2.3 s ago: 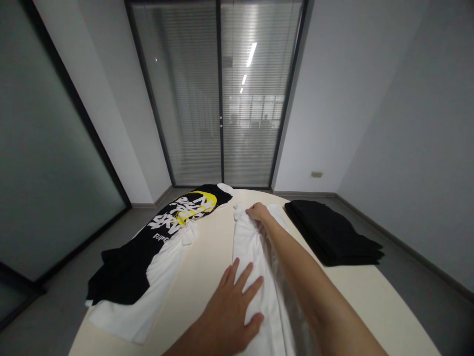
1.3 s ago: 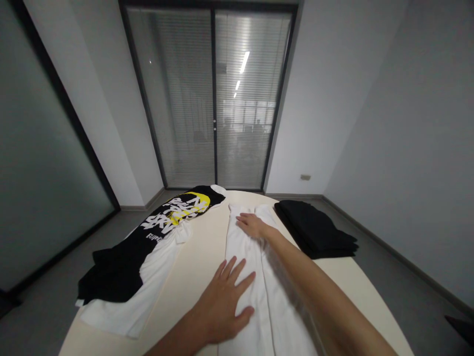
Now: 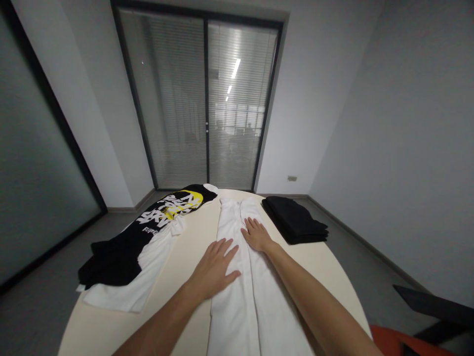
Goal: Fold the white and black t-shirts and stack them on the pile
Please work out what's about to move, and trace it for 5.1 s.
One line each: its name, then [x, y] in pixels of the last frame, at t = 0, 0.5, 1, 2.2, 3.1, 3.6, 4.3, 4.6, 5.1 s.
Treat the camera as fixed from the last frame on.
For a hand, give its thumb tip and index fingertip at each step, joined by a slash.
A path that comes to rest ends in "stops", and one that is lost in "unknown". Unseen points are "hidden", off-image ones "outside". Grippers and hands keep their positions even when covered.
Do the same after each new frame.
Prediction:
left hand: [238, 275]/[240, 250] [244, 289]/[250, 272] [259, 308]/[258, 309] [239, 334]/[241, 317] [236, 329]/[240, 321] [246, 286]/[239, 287] [240, 277]/[239, 264] [232, 308]/[241, 277] [235, 299]/[243, 276]
right hand: [242, 229]/[245, 220] [248, 252]/[245, 240] [253, 255]/[243, 252] [255, 294]/[251, 282] [262, 341]/[251, 314] [274, 350]/[250, 285] [260, 264]/[249, 262] [261, 277]/[251, 278] [260, 267]/[256, 272]

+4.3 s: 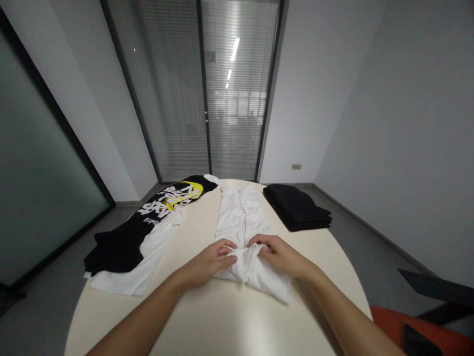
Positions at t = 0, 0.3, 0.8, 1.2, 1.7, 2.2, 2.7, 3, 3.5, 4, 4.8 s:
white t-shirt: [246, 247] [246, 249] [247, 255] [245, 250] [247, 275] [247, 277] [246, 276] [246, 282] [248, 286] stops
left hand: [238, 263]/[237, 251] [230, 292]/[239, 263] [232, 284]/[241, 262] [226, 259]/[233, 249] [225, 268]/[232, 272] [222, 269]/[227, 266] [220, 247]/[227, 245] [222, 257]/[225, 257] [220, 249]/[227, 246] stops
right hand: [258, 251]/[247, 249] [260, 263]/[249, 264] [259, 254]/[254, 258] [249, 245]/[244, 247] [255, 254]/[248, 258] [252, 257]/[245, 259] [250, 239]/[245, 238] [253, 253]/[244, 251] [253, 246]/[248, 231] [273, 260]/[272, 258] [275, 256]/[279, 246]

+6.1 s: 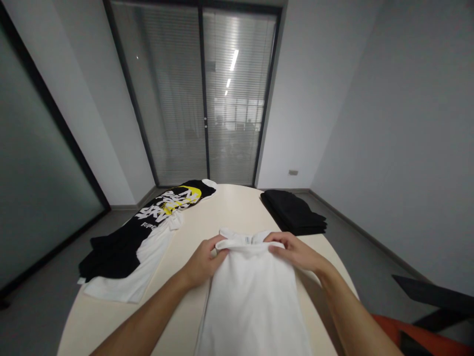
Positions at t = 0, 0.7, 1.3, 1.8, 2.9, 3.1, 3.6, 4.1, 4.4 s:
white t-shirt: [251, 295] [246, 288] [247, 288] [245, 285] [246, 273] [245, 265] [244, 254] [245, 253] [244, 249]
left hand: [229, 249]/[232, 252] [228, 230]/[231, 229] [224, 229]/[225, 220] [222, 231]/[223, 219] [218, 233]/[219, 226] [217, 231]/[218, 228] [217, 232]/[218, 220] [217, 250]/[218, 237] [220, 241]/[221, 232]
right hand: [266, 246]/[263, 249] [261, 233]/[258, 230] [265, 233]/[260, 225] [264, 231]/[263, 227] [267, 235]/[266, 223] [266, 233]/[266, 222] [263, 234]/[258, 232] [265, 234]/[263, 230] [263, 242]/[259, 234]

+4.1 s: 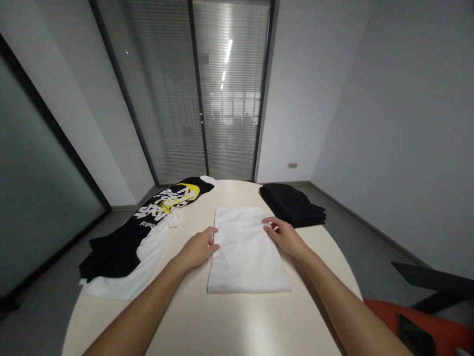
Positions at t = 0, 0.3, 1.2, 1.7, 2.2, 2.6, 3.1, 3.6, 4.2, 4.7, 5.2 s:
white t-shirt: [245, 248] [244, 244] [243, 233] [242, 233] [244, 260] [245, 267] [248, 285] [248, 284] [246, 272] [247, 274] [247, 286]
left hand: [217, 246]/[218, 233] [219, 237]/[221, 229] [217, 263]/[222, 244] [222, 267]/[228, 262] [235, 269]/[239, 259] [235, 281]/[241, 247] [222, 237]/[225, 228] [218, 233]/[223, 223] [217, 218]/[218, 211] [220, 239]/[220, 229] [215, 301]/[222, 289]
right hand: [265, 229]/[262, 224] [263, 236]/[259, 228] [279, 264]/[273, 249] [272, 264]/[267, 261] [257, 270]/[250, 259] [260, 282]/[249, 242] [259, 236]/[255, 226] [261, 231]/[260, 222] [264, 217]/[261, 210] [272, 239]/[266, 219] [282, 286]/[277, 266]

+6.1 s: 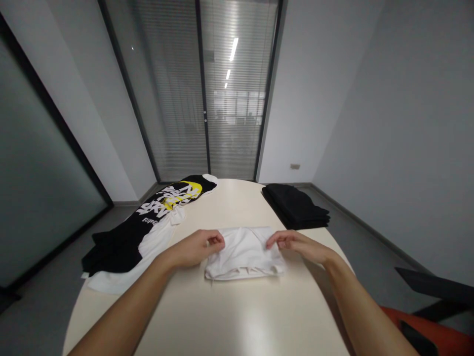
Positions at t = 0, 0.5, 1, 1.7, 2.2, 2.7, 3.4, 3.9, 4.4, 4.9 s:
white t-shirt: [244, 253] [244, 252] [241, 252] [243, 245] stops
left hand: [222, 246]/[224, 246] [214, 235]/[219, 231] [214, 231]/[218, 229] [209, 225]/[212, 224] [212, 230]/[211, 229] [214, 232]/[213, 238] [213, 232]/[210, 239] [213, 227]/[210, 237] [212, 228]/[212, 231] [233, 253]/[237, 229]
right hand: [277, 248]/[268, 248] [267, 236]/[261, 227] [263, 236]/[259, 228] [269, 225]/[261, 223] [267, 224]/[268, 221] [264, 236]/[269, 239] [219, 269]/[216, 266] [221, 277]/[215, 272] [267, 266]/[260, 264] [249, 255]/[245, 229]

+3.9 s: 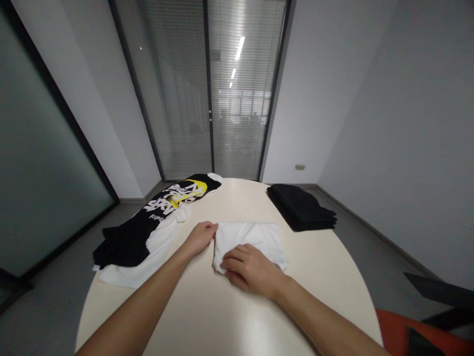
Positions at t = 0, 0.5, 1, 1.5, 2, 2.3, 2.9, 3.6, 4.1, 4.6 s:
white t-shirt: [250, 244] [246, 244] [248, 246] [247, 247] [253, 248] [261, 250] [268, 244] [299, 190] [299, 198] [302, 197]
left hand: [219, 226]/[216, 235] [218, 227]/[217, 229] [239, 252]/[243, 228] [236, 239]/[232, 236] [247, 253]/[247, 238] [249, 258]/[250, 236] [243, 247]/[238, 228] [240, 245]/[237, 231] [240, 245]/[237, 232] [182, 217]/[172, 212]
right hand: [228, 275]/[222, 269] [274, 266]/[267, 263] [255, 254]/[251, 229] [270, 247]/[265, 223] [263, 237]/[272, 245] [271, 230]/[275, 235] [273, 221]/[268, 217] [301, 175]/[301, 172] [283, 196]/[287, 190] [260, 220]/[260, 217]

